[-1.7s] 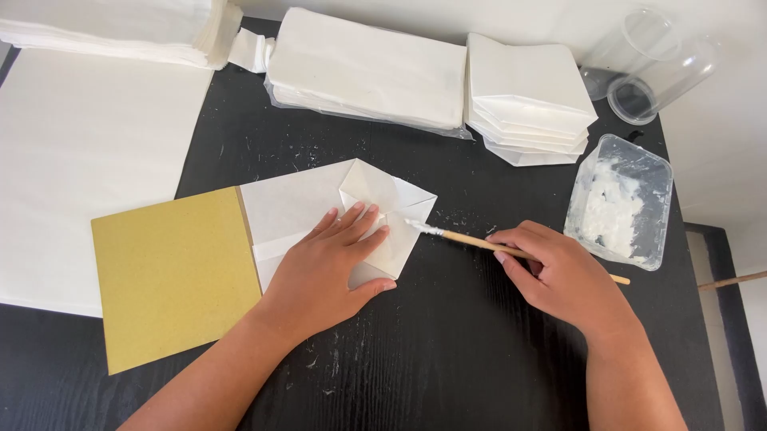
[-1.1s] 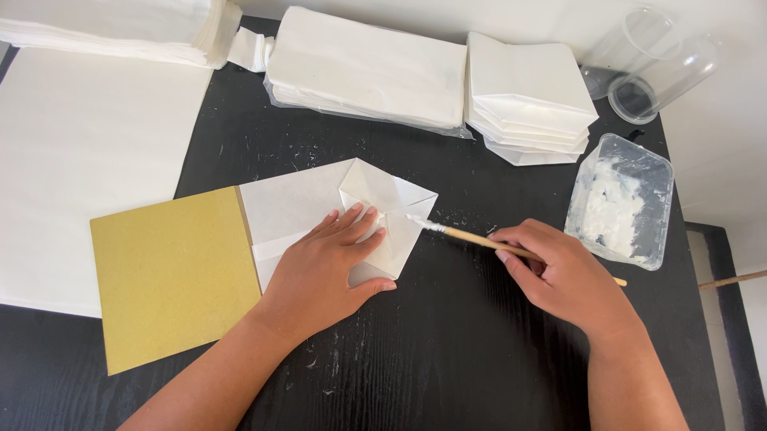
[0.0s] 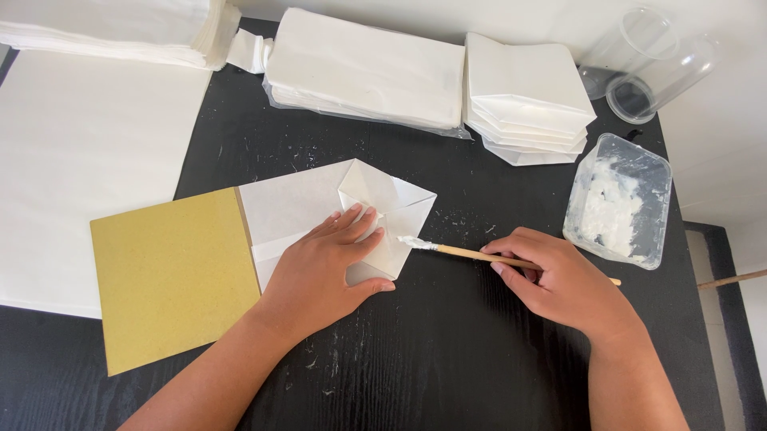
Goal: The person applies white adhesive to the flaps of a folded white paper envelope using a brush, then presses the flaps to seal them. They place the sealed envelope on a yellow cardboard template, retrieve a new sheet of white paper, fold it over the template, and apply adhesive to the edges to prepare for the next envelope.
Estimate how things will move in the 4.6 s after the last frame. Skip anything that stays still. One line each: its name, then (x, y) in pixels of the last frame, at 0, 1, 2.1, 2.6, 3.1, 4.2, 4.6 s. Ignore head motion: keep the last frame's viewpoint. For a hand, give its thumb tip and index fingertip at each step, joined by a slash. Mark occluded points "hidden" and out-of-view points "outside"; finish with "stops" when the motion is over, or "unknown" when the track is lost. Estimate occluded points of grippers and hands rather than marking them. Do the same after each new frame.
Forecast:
wooden glue brush: (503, 260) (504, 256) (710, 188) (559, 217) (534, 226) (553, 253) (559, 255)
folded white paper envelope: (328, 214) (328, 213) (334, 213) (335, 216) (357, 233) (364, 239) (363, 238)
yellow cardboard template: (176, 279) (176, 278) (184, 275) (178, 277) (200, 254) (211, 239) (212, 239)
left hand: (391, 284)/(381, 234) (372, 260)/(382, 230) (385, 272)/(383, 211) (380, 290)/(388, 233) (387, 304)/(402, 249) (392, 321)/(407, 259) (392, 321)/(408, 259)
right hand: (496, 268)/(481, 256) (498, 264)/(481, 253) (737, 206)/(712, 187) (570, 223)/(552, 212) (542, 237)/(522, 220) (545, 258)/(530, 249) (551, 262)/(535, 251)

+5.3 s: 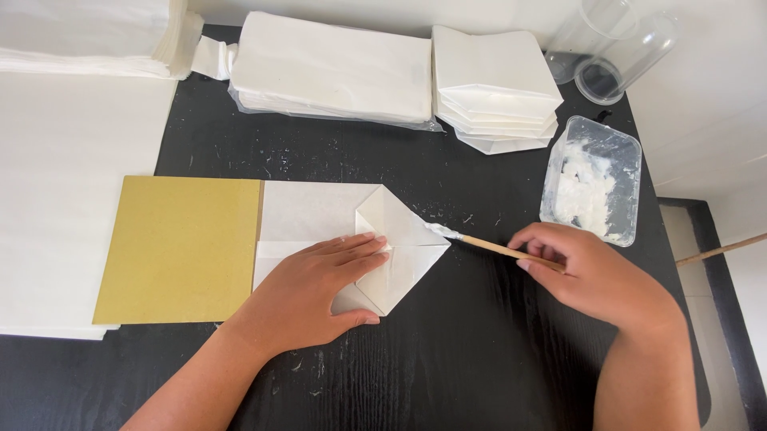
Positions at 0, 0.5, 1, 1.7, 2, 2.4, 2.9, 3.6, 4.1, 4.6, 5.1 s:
wooden glue brush: (523, 256) (527, 258) (530, 253) (669, 176) (644, 171) (651, 158) (630, 148) stops
folded white paper envelope: (343, 238) (343, 238) (344, 238) (346, 234) (349, 233) (347, 234) (350, 252) (391, 251) (381, 251) (382, 255) (383, 259)
yellow cardboard template: (182, 249) (182, 249) (184, 250) (191, 249) (204, 241) (202, 245) (191, 252) (372, 386) (405, 382) stops
left hand: (376, 319)/(387, 255) (377, 320)/(387, 255) (377, 319)/(387, 256) (380, 317)/(391, 252) (381, 315)/(393, 244) (378, 316)/(390, 245) (334, 249)/(331, 202) (344, 317)/(318, 270) (368, 222)/(339, 170) (388, 213)/(382, 171) (377, 239)/(373, 192)
right hand: (521, 258)/(509, 261) (533, 263)/(518, 265) (534, 258)/(522, 260) (692, 180)/(675, 173) (665, 177)/(651, 167) (651, 165)/(656, 153) (635, 179)/(627, 169) (427, 298)/(410, 262) (410, 284)/(400, 237) stops

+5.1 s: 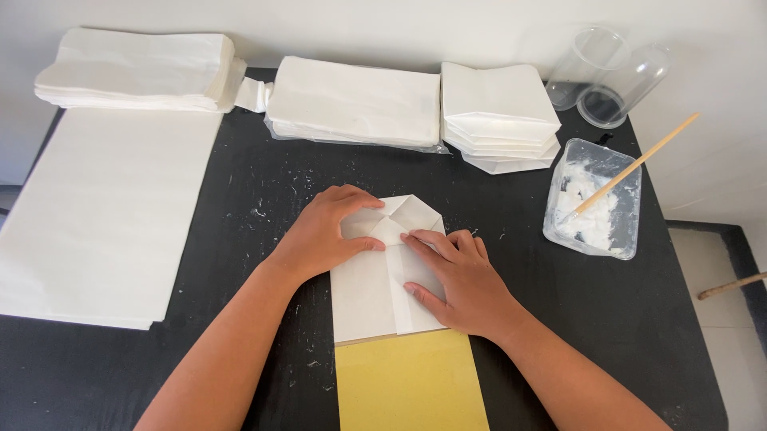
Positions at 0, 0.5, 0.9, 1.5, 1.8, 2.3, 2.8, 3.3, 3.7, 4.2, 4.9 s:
yellow cardboard template: (407, 381) (409, 387) (409, 380) (405, 380) (406, 380) (404, 380) (405, 381) (404, 380) (406, 379) (406, 375) (392, 372)
left hand: (383, 249)/(382, 207) (382, 246)/(385, 225) (379, 241)/(367, 220) (382, 245)/(376, 224) (382, 243)/(366, 215) (381, 243)/(373, 225) (379, 241)/(349, 211) (381, 244)/(377, 225) (378, 242)/(377, 222) (376, 248)/(377, 226) (376, 235)/(381, 215)
right hand: (411, 289)/(406, 246) (412, 285)/(411, 238) (397, 256)/(394, 210) (398, 252)/(395, 221) (396, 249)/(389, 228) (397, 247)/(391, 229) (402, 244)/(404, 204) (399, 246)/(391, 223) (400, 245)/(389, 224) (403, 246)/(400, 210) (405, 237)/(399, 214)

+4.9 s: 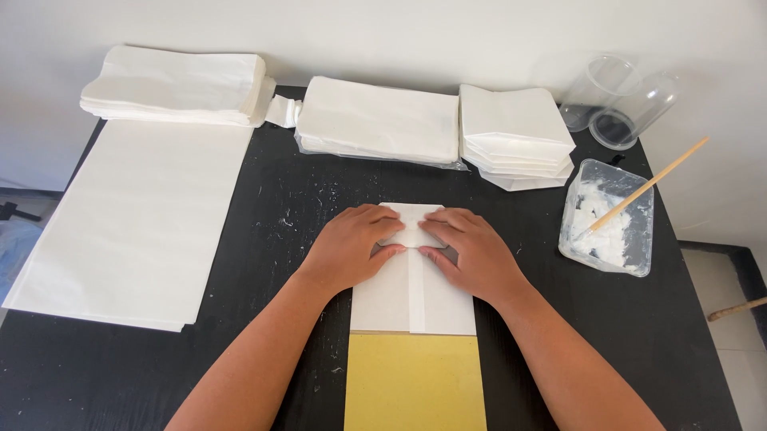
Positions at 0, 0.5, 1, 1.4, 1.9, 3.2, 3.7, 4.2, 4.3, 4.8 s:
folded white paper envelope: (412, 269) (412, 268) (412, 269) (413, 269) (414, 269) (411, 275) (410, 292) (433, 259) (453, 240) (446, 241)
yellow cardboard template: (415, 381) (414, 382) (413, 382) (414, 384) (413, 383) (414, 388) (407, 402) (352, 367) (338, 334) (256, 283)
left hand: (399, 248)/(404, 228) (401, 247)/(406, 225) (397, 247)/(399, 233) (398, 246)/(395, 219) (400, 248)/(403, 234) (396, 233)/(388, 198) (408, 229)/(401, 202) (372, 206)/(393, 205) (294, 204)/(354, 219) (209, 294)/(221, 260)
right hand: (427, 250)/(421, 228) (427, 250)/(420, 227) (426, 250)/(425, 237) (430, 251)/(426, 224) (427, 251)/(421, 229) (436, 241)/(446, 214) (447, 238)/(460, 208) (490, 201)/(497, 182) (535, 191)/(544, 181) (549, 253)/(542, 245)

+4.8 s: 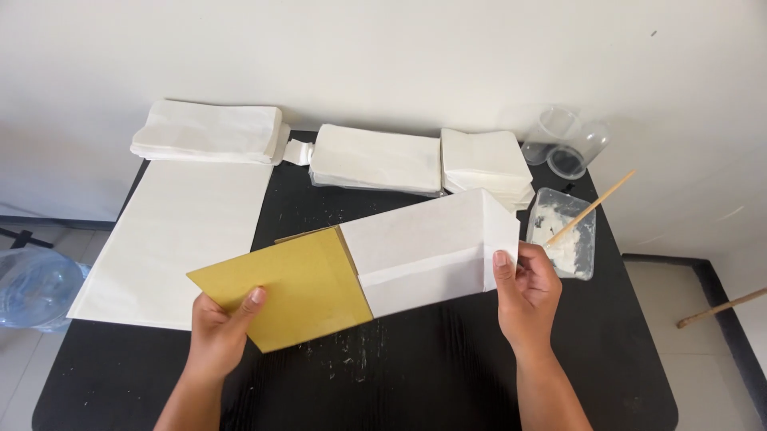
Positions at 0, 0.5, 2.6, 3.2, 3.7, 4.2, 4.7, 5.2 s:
folded white paper envelope: (431, 250) (516, 257) hidden hidden (478, 148) stops
yellow cardboard template: (288, 287) (307, 299) (369, 293) stops
left hand: (259, 293)/(264, 269) (210, 311)/(210, 274) outside outside outside (232, 309)/(223, 285) (225, 321)/(227, 297) (236, 314)/(219, 277)
right hand: (501, 256)/(498, 251) (588, 262)/(585, 268) outside outside (411, 430)/(408, 411) (427, 383)/(415, 390) (435, 341)/(425, 351) (424, 346)/(417, 354)

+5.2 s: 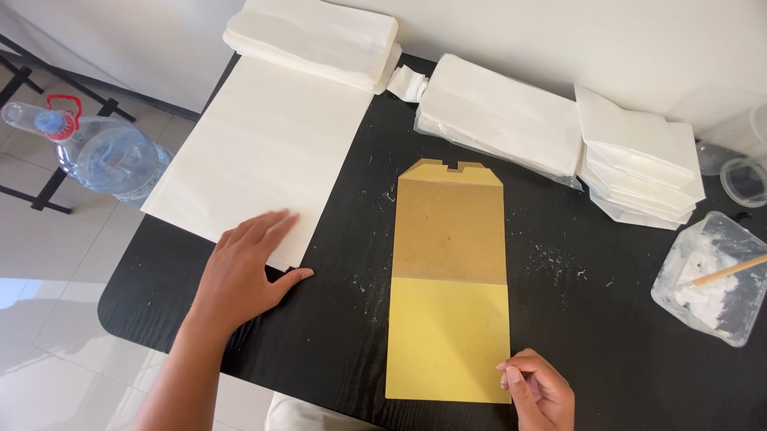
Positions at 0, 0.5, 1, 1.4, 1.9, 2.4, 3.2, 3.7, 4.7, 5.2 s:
white paper sheet: (260, 153) (260, 153) (261, 154) (261, 158) (263, 155) (264, 155) (263, 149) (257, 148) (225, 154) (260, 238)
left hand: (308, 268)/(297, 221) (287, 261)/(288, 220) (279, 262)/(284, 236) (275, 260)/(284, 235) (269, 250)/(282, 229) (257, 228)/(260, 205) (262, 230)/(261, 217) (252, 218)/(255, 214) (170, 225)/(190, 228) (132, 368)/(155, 353)
right hand: (510, 369)/(496, 372) (500, 369)/(488, 374) (492, 369)/(481, 376) (491, 366)/(480, 371) (447, 319)/(439, 323) (321, 186)/(319, 180) (282, 226)/(274, 204) (319, 120)/(316, 104) (373, 74)/(350, 81) (381, 194)/(340, 185)

